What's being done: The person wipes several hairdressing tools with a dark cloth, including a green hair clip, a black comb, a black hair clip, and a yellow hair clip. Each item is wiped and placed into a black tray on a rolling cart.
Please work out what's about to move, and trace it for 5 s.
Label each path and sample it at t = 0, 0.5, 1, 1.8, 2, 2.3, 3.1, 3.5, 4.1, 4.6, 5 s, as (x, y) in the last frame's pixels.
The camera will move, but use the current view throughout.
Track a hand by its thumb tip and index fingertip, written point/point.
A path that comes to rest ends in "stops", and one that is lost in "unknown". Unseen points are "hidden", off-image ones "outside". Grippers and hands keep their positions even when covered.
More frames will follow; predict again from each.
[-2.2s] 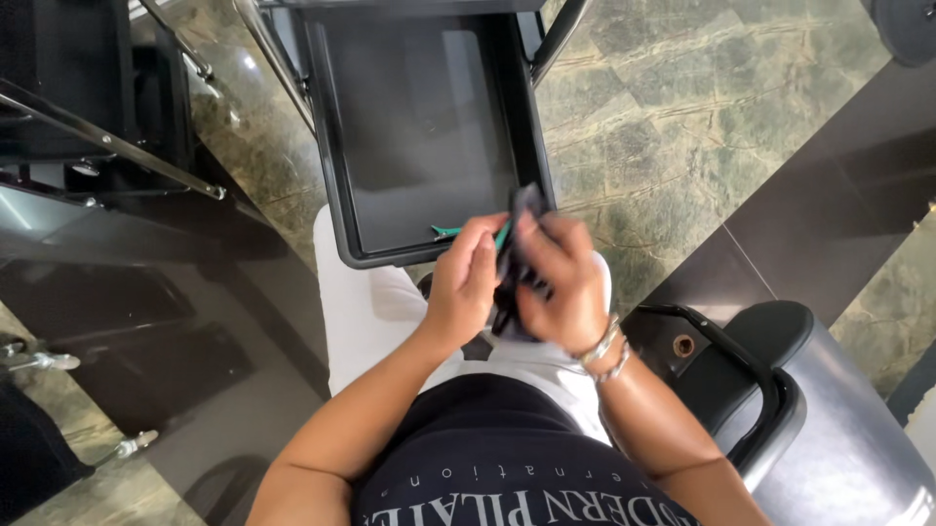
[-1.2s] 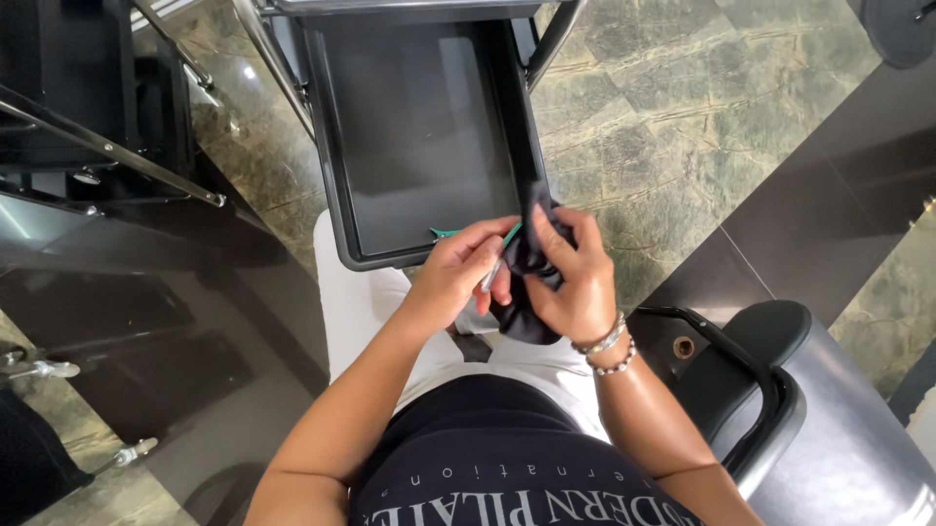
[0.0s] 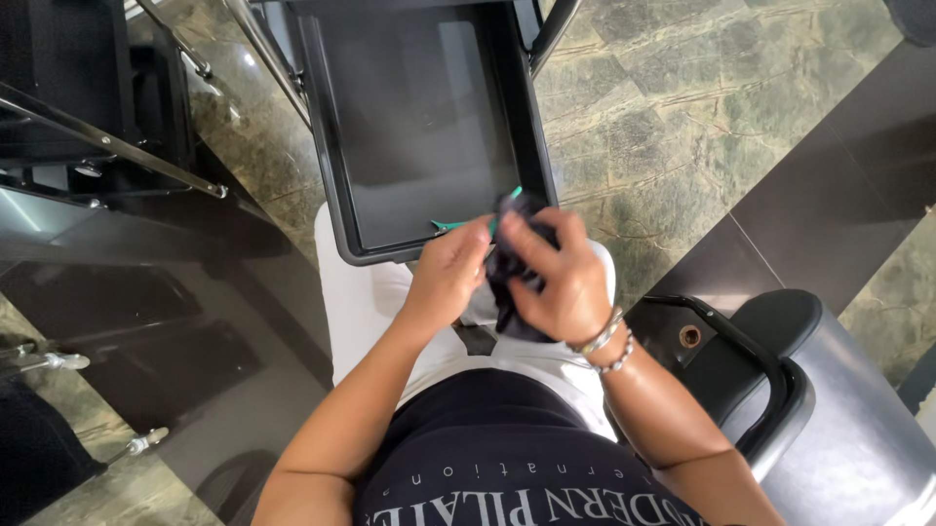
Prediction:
green hair clip: (494, 226) (499, 228) (487, 248) (492, 240) (500, 231) (508, 218) (509, 213) (505, 196) (503, 203) (480, 205) (464, 207)
dark cloth: (515, 270) (530, 259) (513, 273) (516, 262) (541, 251) (494, 287) (494, 289) (498, 288) (508, 283) (511, 270) (502, 298)
left hand: (484, 233)/(500, 223) (484, 239)/(504, 220) (474, 232)/(503, 223) (473, 238)/(495, 222) (494, 243)/(508, 213) (472, 229)/(502, 218) (472, 216)/(489, 183) (488, 204)/(506, 175) (495, 216)/(522, 206) (482, 233)/(499, 251) (470, 216)/(473, 222)
right hand: (517, 279)/(506, 220) (531, 258)/(526, 197) (512, 280)/(499, 224) (526, 263)/(513, 218) (550, 244)/(563, 184) (491, 310)/(485, 256) (492, 312)/(488, 245) (490, 310)/(490, 246) (506, 290)/(503, 232) (511, 280)/(506, 220) (498, 304)/(484, 256)

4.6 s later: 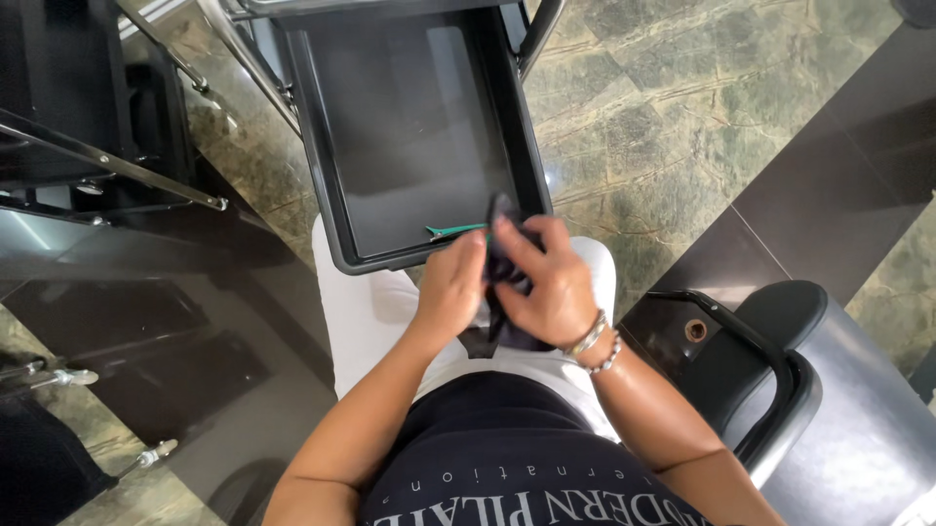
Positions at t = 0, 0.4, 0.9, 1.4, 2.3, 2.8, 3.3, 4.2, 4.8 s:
green hair clip: (470, 211) (455, 213) (499, 224) (478, 210) (444, 211) (447, 208) (451, 218) (439, 224) (437, 221)
dark cloth: (505, 275) (496, 303) (493, 292) (487, 289) (474, 311) (474, 305) (500, 293) (517, 289) (500, 306)
left hand: (473, 240)/(492, 257) (461, 222)/(465, 228) (455, 214)/(506, 258) (473, 227)/(484, 230) (442, 196)/(452, 181) (457, 210)/(456, 182) (458, 210)/(471, 202) (443, 213)/(449, 217) (448, 218)/(452, 219)
right hand: (505, 284)/(497, 225) (492, 310)/(476, 263) (489, 309)/(477, 255) (481, 305)/(473, 240) (479, 335)/(455, 287) (476, 324)/(457, 266) (504, 267)/(512, 213) (518, 293)/(497, 245) (492, 300)/(475, 258)

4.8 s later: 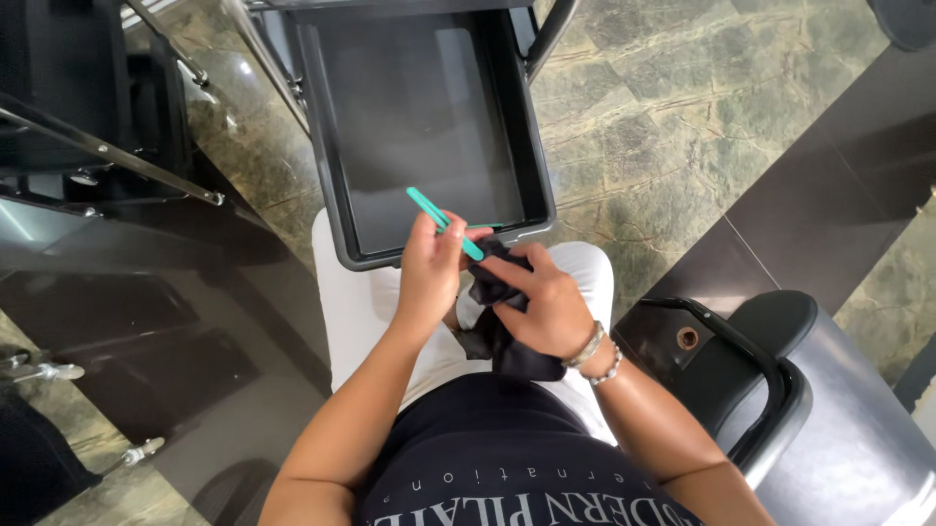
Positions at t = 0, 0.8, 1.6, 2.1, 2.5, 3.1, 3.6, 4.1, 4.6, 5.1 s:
green hair clip: (445, 224) (465, 224) (469, 220) (498, 238) (457, 211) (484, 214) (450, 220) (467, 202) (510, 228) (512, 257)
dark cloth: (505, 310) (510, 339) (493, 336) (496, 341) (486, 325) (488, 342) (487, 330) (494, 334) (518, 283) (534, 279)
left hand: (457, 221)/(460, 222) (494, 235)/(496, 236) (502, 236)/(504, 234) (529, 253)/(533, 251) (485, 229)/(494, 226) (506, 230)/(515, 229) (481, 234)/(494, 229) (487, 224)/(500, 215) (488, 237)/(510, 230) (490, 244)/(520, 252)
right hand: (497, 304)/(482, 262) (509, 282)/(498, 259) (512, 276)/(511, 257) (515, 260)/(511, 254) (514, 270)/(513, 258) (502, 287)/(506, 270) (513, 262)/(509, 257) (512, 295)/(511, 276) (515, 266)/(516, 239) (528, 267)/(529, 217)

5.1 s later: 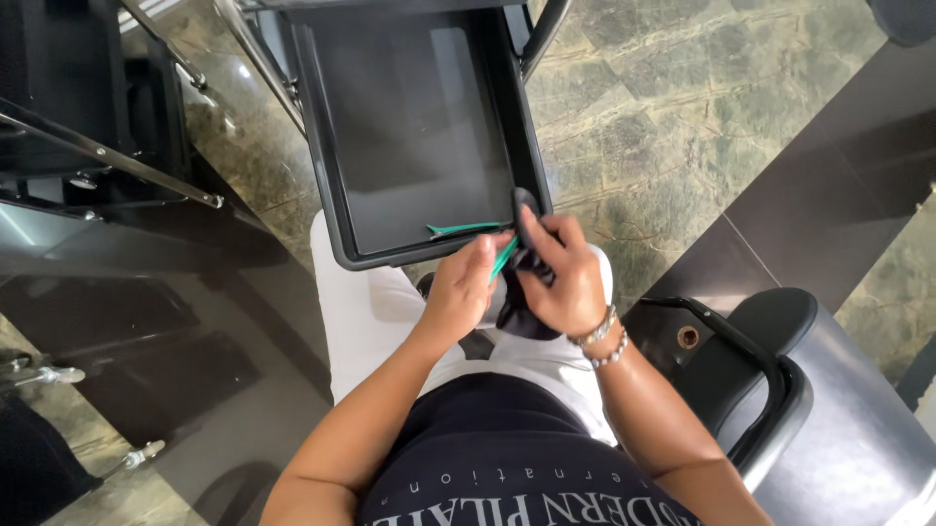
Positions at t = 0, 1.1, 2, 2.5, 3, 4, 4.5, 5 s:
green hair clip: (506, 253) (504, 233) (505, 231) (506, 226) (523, 231) (489, 267) (502, 262) (490, 264)
dark cloth: (528, 275) (534, 264) (519, 276) (494, 308) (503, 295) (521, 284) (534, 282) (519, 291)
left hand: (484, 240)/(515, 248) (476, 228)/(504, 229) (488, 231)/(508, 234) (474, 231)/(499, 233) (493, 244)/(513, 248) (483, 254)/(501, 229) (490, 256)/(524, 235) (485, 249)/(514, 225)
right hand: (523, 263)/(522, 213) (550, 244)/(570, 205) (521, 275)/(522, 225) (486, 307)/(486, 252) (510, 285)/(515, 230) (522, 285)/(514, 239) (529, 278)/(537, 220) (499, 295)/(500, 243)

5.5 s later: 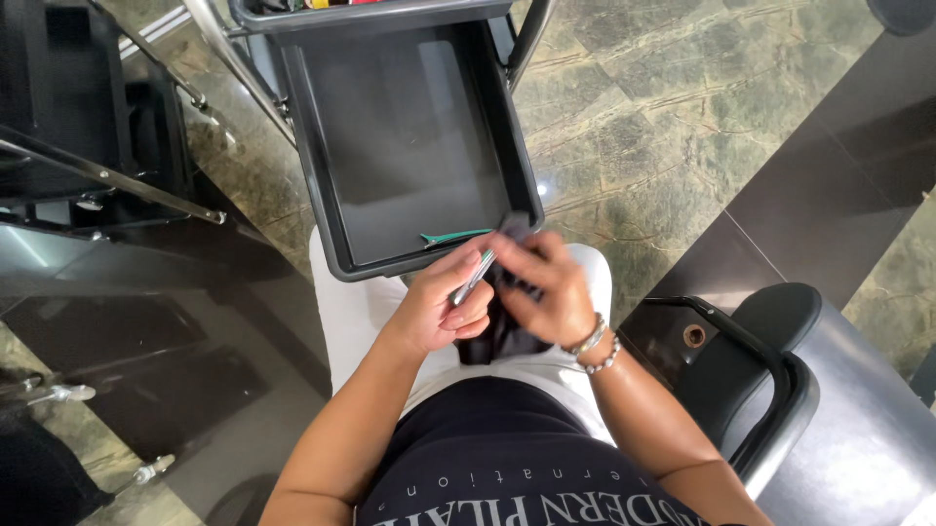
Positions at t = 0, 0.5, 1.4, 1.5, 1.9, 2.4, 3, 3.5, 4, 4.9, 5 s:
green hair clip: (481, 267) (473, 271) (498, 291) (487, 316) (482, 316) (461, 201) (438, 200) (423, 200) stops
dark cloth: (503, 300) (504, 291) (523, 340) (501, 367) (514, 340) (512, 232) (536, 231) (474, 134) (466, 53) (522, 159) (535, 141)
black tail comb: hidden hidden hidden hidden hidden outside outside outside outside (493, 158) (492, 190)
left hand: (474, 259)/(507, 240) (482, 272)/(485, 274) (485, 309)/(488, 308) (483, 326)/(472, 334) (478, 331)/(463, 338) (453, 214)/(460, 205) (419, 214)/(421, 214) outside (408, 29)/(425, 20) (456, 212)/(453, 239) (455, 222)/(461, 247)
right hand: (503, 282)/(497, 241) (505, 286)/(495, 240) (551, 270)/(544, 260) (506, 302)/(508, 279) (512, 294)/(509, 276) (515, 183)/(513, 163) (447, 219)/(434, 193) (451, 114)/(446, 42) (457, 74)/(465, 6) (490, 223)/(447, 185) (512, 194)/(463, 156)

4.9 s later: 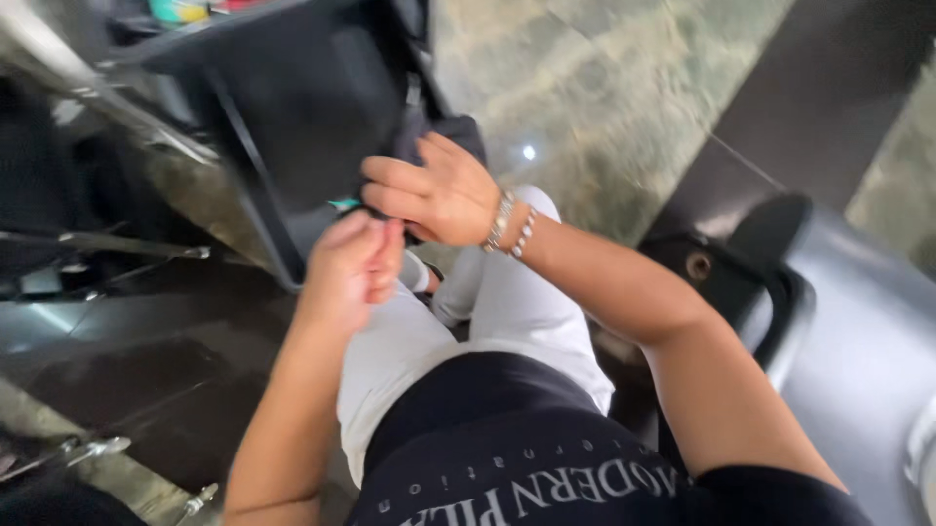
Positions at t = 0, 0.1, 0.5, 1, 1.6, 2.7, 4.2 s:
dark cloth: (427, 153) (434, 134) (435, 152) (475, 162) (466, 291) (447, 364) (436, 385)
black tail comb: (398, 158) (403, 190) (425, 191) (408, 185) (460, 189) (321, 282) (274, 311)
left hand: (383, 216)/(384, 244) (382, 227)/(393, 250) (394, 243)/(413, 265) (392, 246)/(412, 259) (414, 239)/(401, 184) (271, 216)/(323, 204) (225, 225)/(276, 201)
right hand: (406, 224)/(362, 192) (420, 192)/(369, 162) (430, 177)/(407, 161) (495, 115)/(500, 65) (442, 201)/(429, 215) (401, 316)/(402, 324) (395, 347)/(414, 351)

